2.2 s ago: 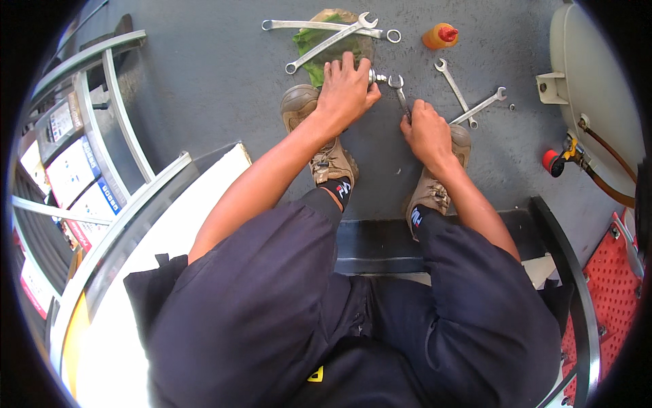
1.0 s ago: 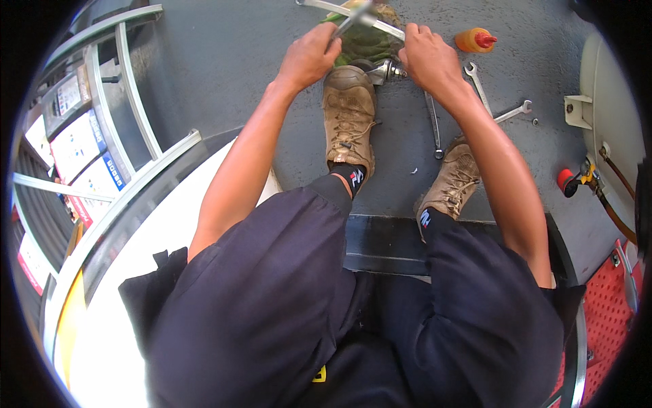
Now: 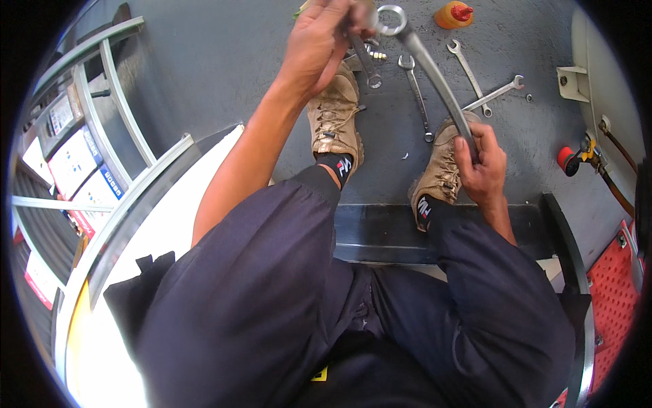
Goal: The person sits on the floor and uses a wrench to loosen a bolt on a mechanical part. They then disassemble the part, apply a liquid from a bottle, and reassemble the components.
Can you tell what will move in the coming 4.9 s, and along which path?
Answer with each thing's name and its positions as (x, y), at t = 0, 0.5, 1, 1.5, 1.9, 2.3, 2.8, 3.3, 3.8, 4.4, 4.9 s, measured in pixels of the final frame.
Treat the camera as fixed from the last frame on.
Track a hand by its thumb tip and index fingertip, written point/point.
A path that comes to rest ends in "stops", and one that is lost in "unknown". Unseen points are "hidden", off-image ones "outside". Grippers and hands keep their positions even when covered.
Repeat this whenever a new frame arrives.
large combination wrench: (360, 51) (374, 133) (372, 87) (346, 57) hidden hidden hidden hidden hidden hidden hidden
long offset ring wrench: (440, 86) (404, 74) (389, 57) (424, 78) (488, 107) (471, 99) (462, 90) (457, 78) (408, 75) (427, 80) (389, 125)
left hand: outside (405, 107)/(409, 127) (333, 91)/(374, 73) outside/(307, 29) (337, 14)/(336, 49) (352, 44)/(349, 71) (349, 43)/(349, 69) (361, 49)/(360, 74) (368, 54)/(367, 78) (374, 34)/(379, 62) outside/(372, 23)
right hand: (455, 143)/(463, 131) (410, 128)/(414, 93) (386, 92)/(388, 87) (411, 113)/(413, 99) (466, 104)/(457, 123) (464, 83)/(448, 89) (481, 82)/(458, 82) (431, 65)/(427, 63) (421, 44)/(428, 61) (446, 46)/(450, 66) (377, 161)/(382, 155)

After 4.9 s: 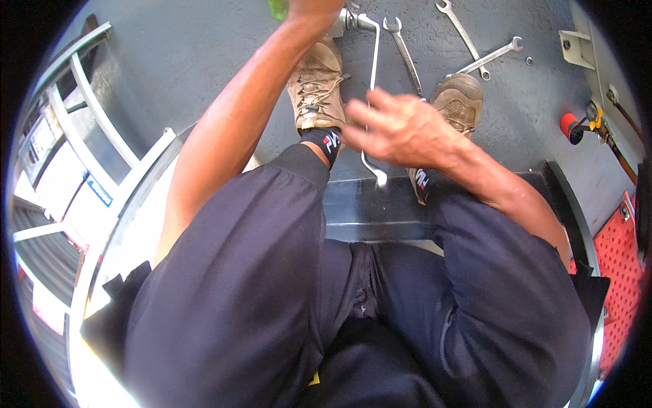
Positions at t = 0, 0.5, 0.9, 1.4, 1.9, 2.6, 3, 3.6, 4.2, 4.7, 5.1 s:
swivel caster wheel: (341, 21) (341, 21) (341, 21) (282, 20) (311, 20) (291, 26) (289, 25) (282, 27) (287, 27) (292, 26) (293, 26)
long offset ring wrench: (373, 87) (390, 83) (402, 82) (405, 76) (376, 88) stops
shiny hex cap nut: (351, 14) (351, 14) (351, 14) (351, 14) (351, 14) (339, 16) (340, 16) (331, 17) (337, 17) (342, 17) (343, 17)
right hand: (362, 136)/(367, 128) (373, 131)/(375, 128) (365, 124)/(376, 123) (369, 114)/(378, 109) (358, 76)/(373, 65) (340, 19)/(343, 11) (357, 21)/(357, 14) (337, 19)/(343, 16) (343, 23)/(346, 12) stops

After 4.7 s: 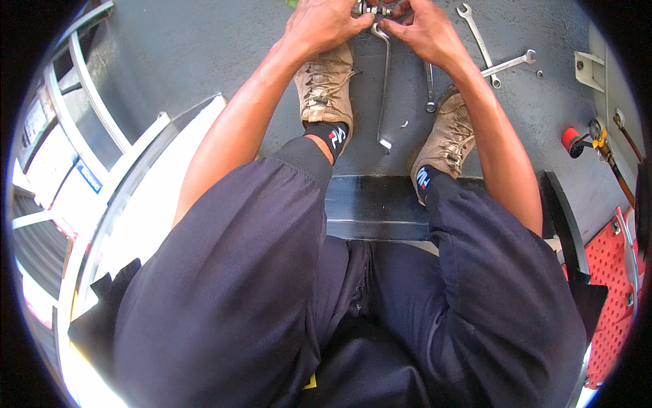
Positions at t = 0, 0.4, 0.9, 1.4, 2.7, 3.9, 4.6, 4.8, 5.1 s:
swivel caster wheel: (359, 8) (358, 9) (361, 7) (365, 8) (528, 20) hidden hidden hidden hidden
shiny hex cap nut: (383, 10) (383, 11) (385, 10) (388, 10) hidden (529, 0) (499, 12) (493, 12) (494, 18)
left hand: (375, 14)/outside (374, 12)/outside (377, 12)/outside (378, 12)/(374, 0) (537, 32)/(535, 17) unknown
right hand: (385, 16)/(394, 6) (387, 15)/(394, 7) (389, 13)/(395, 8) (394, 16)/(396, 8) (539, 39)/(541, 28) unknown

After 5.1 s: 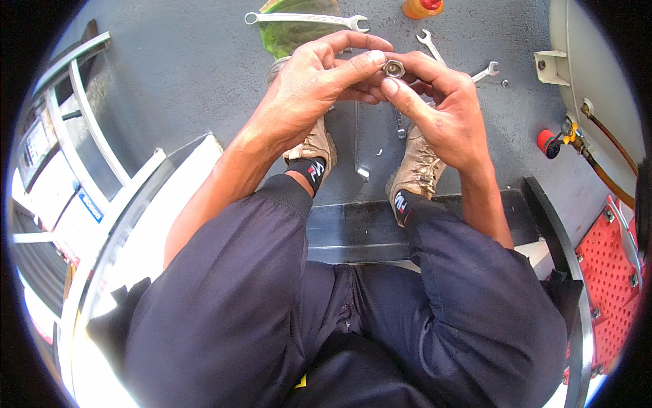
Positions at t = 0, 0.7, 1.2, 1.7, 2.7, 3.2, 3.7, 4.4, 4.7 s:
shiny hex cap nut: (393, 69) (444, 45) (437, 58) stops
small steel hex nut: hidden (322, 57) (315, 61) (307, 66) (325, 68) (328, 68) (332, 67) stops
left hand: (380, 57)/(388, 49) (305, 64)/(301, 50) (305, 72)/(295, 58) (299, 75)/(289, 63) (311, 74)/(303, 65) stops
right hand: (385, 89)/(381, 66) (433, 48)/(445, 36) (322, 68)/(323, 55) (324, 68)/(309, 57) (343, 67)/(331, 62) (352, 70)/(337, 63) stops

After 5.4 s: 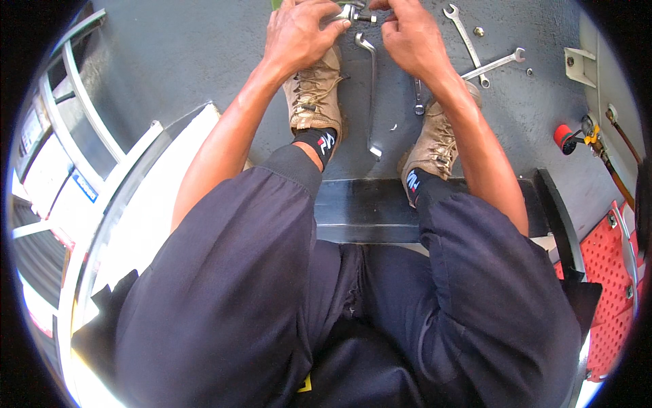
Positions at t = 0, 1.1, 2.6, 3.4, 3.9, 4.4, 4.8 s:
swivel caster wheel: (343, 13) (315, 24) hidden hidden hidden hidden hidden
left hand: (346, 23)/(336, 13) outside unknown
right hand: (393, 23)/(380, 11) (377, 12)/outside unknown

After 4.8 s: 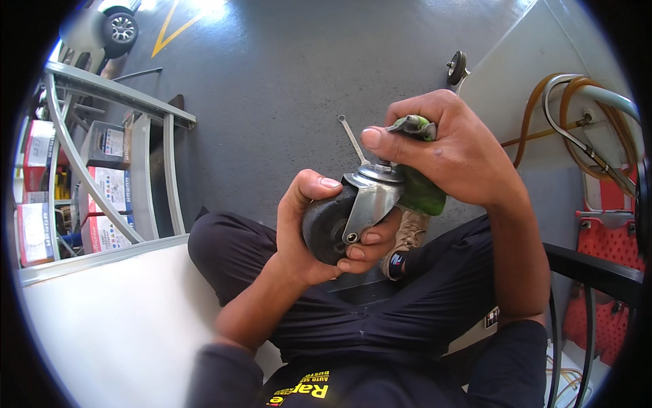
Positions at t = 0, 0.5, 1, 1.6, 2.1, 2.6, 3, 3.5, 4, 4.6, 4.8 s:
swivel caster wheel: (351, 212) (380, 179) (220, 208) (245, 158) (265, 277) (330, 242) (339, 231) (338, 236) (336, 232) (349, 231) (351, 231)
dirty green rag: (418, 171) (419, 179) (371, 226) (376, 231) (376, 231) hidden hidden hidden hidden hidden hidden
oil squeeze bottle with red nozzle: (380, 144) (380, 144) (380, 144) (383, 141) (444, 52) (493, 157) (476, 157) (482, 154) (485, 154) (492, 154) (492, 154)
left hand: (327, 174)/(395, 201) (408, 195)/(380, 163) (186, 193)/(256, 179) (234, 166)/(282, 144) (273, 286)/(305, 254) (336, 249)/(330, 220) (353, 242)/(346, 212) (353, 248)/(347, 215) (352, 246)/(346, 212) (363, 244)/(359, 210) (365, 245)/(362, 211)
right hand: (368, 138)/(406, 157) (383, 129)/(415, 151) (334, 194)/(351, 201) (374, 129)/(360, 133) (401, 46)/(372, 72) (436, 186)/(413, 176) (434, 167)/(423, 157) (430, 178)/(430, 153) (422, 179)/(427, 152) (432, 181)/(439, 152) (435, 182)/(441, 151)

